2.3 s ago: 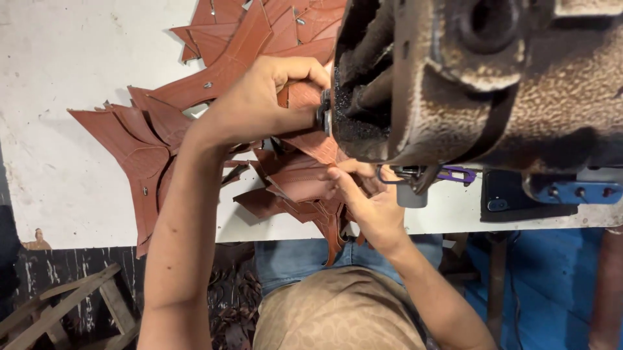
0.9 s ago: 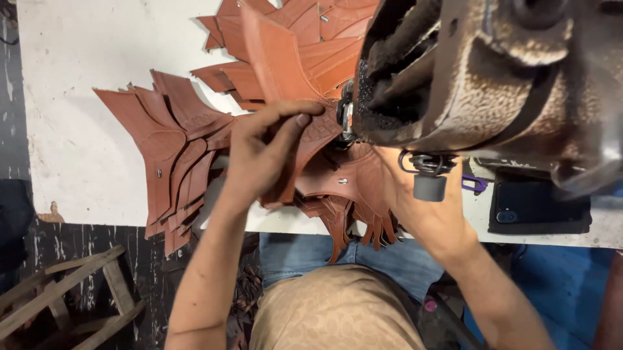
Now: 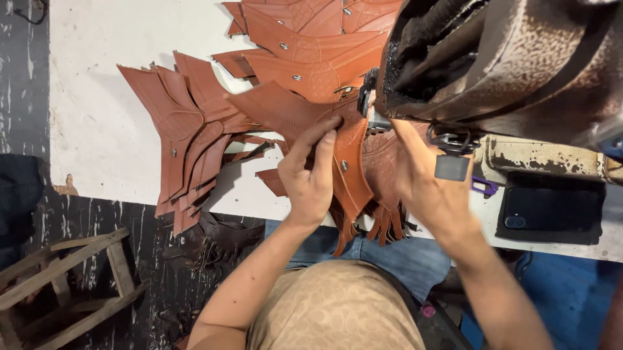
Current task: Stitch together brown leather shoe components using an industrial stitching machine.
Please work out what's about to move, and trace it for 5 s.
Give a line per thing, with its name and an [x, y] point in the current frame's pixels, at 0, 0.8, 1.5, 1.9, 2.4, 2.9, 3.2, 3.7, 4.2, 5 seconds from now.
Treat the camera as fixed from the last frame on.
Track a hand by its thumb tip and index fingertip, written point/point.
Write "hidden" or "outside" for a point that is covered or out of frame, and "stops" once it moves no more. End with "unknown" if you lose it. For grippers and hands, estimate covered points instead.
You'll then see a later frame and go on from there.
reddish-brown Y-shaped leather upper: [323, 126] [361, 146] [355, 98] [358, 114] [366, 107] [364, 86] [355, 90] [345, 84] [360, 63] hidden
pile of reddish-brown leather uppers: [311, 44] [311, 44] [311, 44] [311, 44] [311, 44] [311, 44] [311, 44] [311, 44] [311, 44] outside
left hand: [328, 136]/[331, 122] [357, 126]/[357, 95] [354, 87]/[359, 75] [356, 133]/[361, 104] [361, 100]/[371, 77] [340, 78]/[331, 39] [355, 111]/[366, 94] [356, 116]/[359, 103] [369, 89]/[380, 79] [337, 12]/outside
right hand: [404, 145]/[389, 114] [364, 186]/[390, 139] [417, 155]/[404, 140] [378, 162]/[385, 145] [376, 154]/[381, 125] [425, 153]/[419, 141] [439, 162]/[428, 147] [473, 161]/[481, 159] [549, 192]/[548, 184] [448, 184]/[473, 172]

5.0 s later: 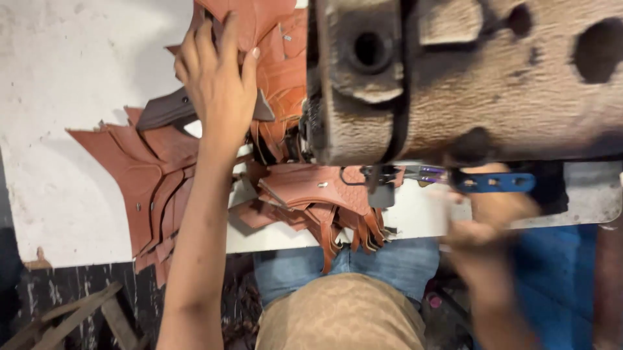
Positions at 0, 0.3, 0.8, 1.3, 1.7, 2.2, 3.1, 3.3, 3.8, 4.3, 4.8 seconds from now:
reddish-brown Y-shaped leather upper: [333, 186] [333, 186] [323, 192] [310, 230] [277, 144] [280, 131] [257, 141] [256, 154] [283, 182] [294, 177] [284, 134]
dark brown leather upper: [185, 107] [208, 82] [236, 71] stops
pile of reddish-brown leather uppers: [268, 44] [256, 45] [249, 37] stops
left hand: [256, 59]/[239, 25] [280, 112]/[257, 77] [313, 205]/[297, 183] [318, 241]/[304, 223] [277, 130]/[284, 103] [284, 119]/[296, 114] [265, 158]/[277, 145] [270, 174]/[280, 158] [295, 222]/[294, 192] [280, 158]/[277, 131] [275, 134]/[280, 126]
right hand: [395, 194]/[415, 178] [364, 197]/[373, 193] [353, 215]/[358, 207] [332, 236]/[335, 222] [317, 181]/[313, 177] [308, 188]/[310, 179] [362, 169]/[367, 158] [363, 169]/[345, 148] [320, 206]/[314, 179] [301, 210]/[320, 166] [324, 185]/[326, 172]

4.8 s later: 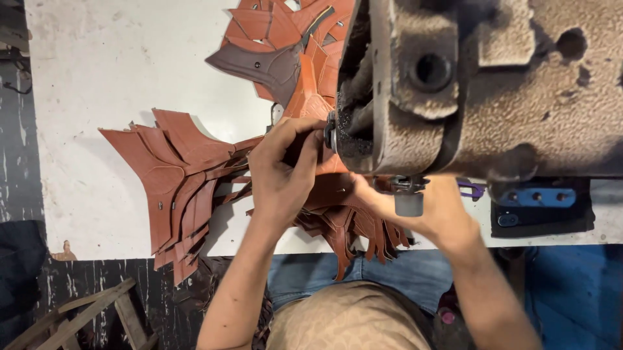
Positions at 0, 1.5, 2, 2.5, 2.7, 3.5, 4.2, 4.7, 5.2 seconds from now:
reddish-brown Y-shaped leather upper: [324, 136] [327, 145] [312, 141] [306, 133] [304, 130] [323, 97] [268, 93] stops
reddish-brown Y-shaped leather upper: [336, 190] [336, 190] [336, 190] [336, 190] [336, 190] [336, 190] [352, 200] [363, 247] [316, 142]
left hand: [317, 136]/[323, 128] [327, 117]/[323, 89] [309, 165]/[320, 145] [318, 160]/[324, 145] [318, 155]/[325, 144] [338, 124]/[347, 114] [334, 213]/[311, 183] [364, 245]/[342, 214] [314, 135]/[330, 109]
right hand: [362, 188]/[365, 176] [349, 191]/[345, 179] [390, 182]/[387, 175] [419, 190]/[426, 180] [438, 197]/[442, 184] [507, 192]/[519, 182] [370, 203]/[395, 187] [383, 244]/[382, 231] [347, 187]/[339, 185]

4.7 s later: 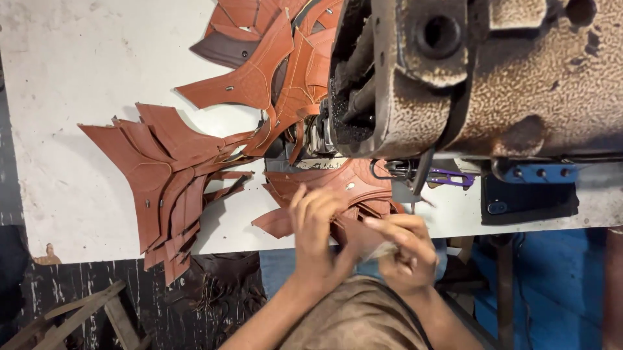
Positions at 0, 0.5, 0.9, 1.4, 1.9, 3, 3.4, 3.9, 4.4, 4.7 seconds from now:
reddish-brown Y-shaped leather upper: [360, 236] [311, 131] [312, 120] [308, 112] [286, 122] [329, 181] [328, 177] [332, 169] [315, 133] [309, 138]
left hand: [360, 235]/[338, 204] [308, 123]/[324, 95] [324, 111]/[331, 102] [317, 98]/[322, 94] [293, 141]/[305, 130] [309, 157]/[305, 133] [316, 150]/[316, 141] [311, 149]/[316, 124] [309, 127]/[314, 119] [300, 133]/[309, 120]
right hand: [379, 233]/[378, 220] [342, 177]/[334, 175] [335, 182]/[330, 177] [348, 178]/[342, 171] [375, 172]/[374, 156] [357, 198]/[352, 174] [354, 197]/[352, 172] [334, 202]/[358, 160] [372, 185]/[377, 173] [390, 177]/[392, 166]

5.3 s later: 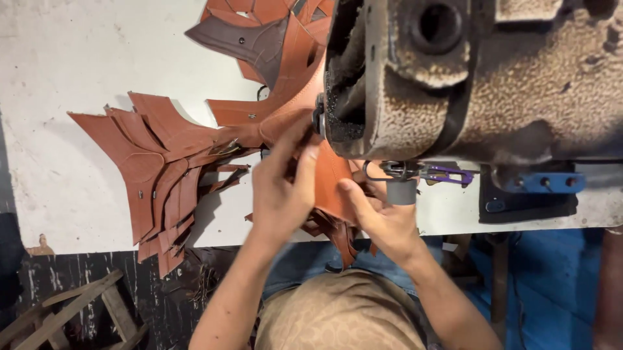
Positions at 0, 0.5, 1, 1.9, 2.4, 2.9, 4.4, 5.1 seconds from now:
reddish-brown Y-shaped leather upper: [316, 136] [321, 125] [311, 121] [308, 94] [318, 72] [303, 53] [246, 105] [246, 105]
reddish-brown Y-shaped leather upper: [338, 174] [338, 174] [338, 174] [338, 174] [338, 174] [338, 174] [307, 125] [308, 111]
left hand: [312, 147]/[308, 119] [295, 100]/[290, 71] [301, 143]/[313, 125] [313, 124]/[322, 109] [309, 101]/[324, 94] [220, 57]/[215, 43] [299, 127]/[289, 96] [322, 97]/[327, 88]
right hand: [348, 186]/[353, 157] [358, 175]/[365, 166] [407, 154]/[399, 149] [532, 205]/[536, 186] unknown

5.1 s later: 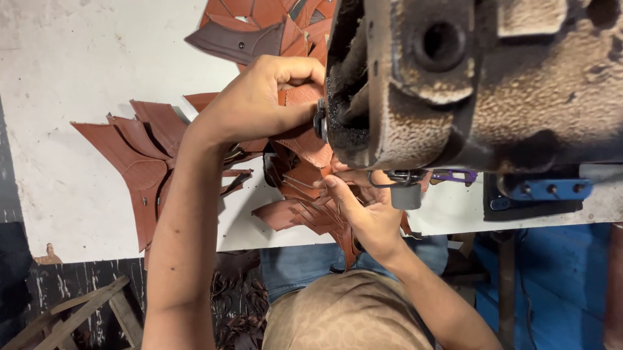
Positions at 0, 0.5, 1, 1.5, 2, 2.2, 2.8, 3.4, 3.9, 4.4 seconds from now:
reddish-brown Y-shaped leather upper: [307, 122] [300, 113] [279, 131] [279, 176] [323, 198] [331, 187] [302, 141] [309, 155] [317, 138] [294, 135]
left hand: [319, 108]/[325, 99] [306, 108]/[310, 101] [289, 145]/[298, 137] [301, 179]/[301, 163] [302, 169]/[289, 141] [309, 158]/[305, 135] [297, 133]/[299, 123] [309, 165]/[303, 136] [295, 131]/[293, 102] [305, 156]/[309, 139]
right hand: [333, 185]/[335, 169] [350, 183]/[344, 176] [376, 177]/[376, 192] [357, 183]/[343, 160] [349, 194]/[347, 171] [328, 210]/[352, 166] [353, 181]/[358, 165] [340, 190]/[340, 168] [359, 182]/[356, 170] [395, 160]/[396, 152]

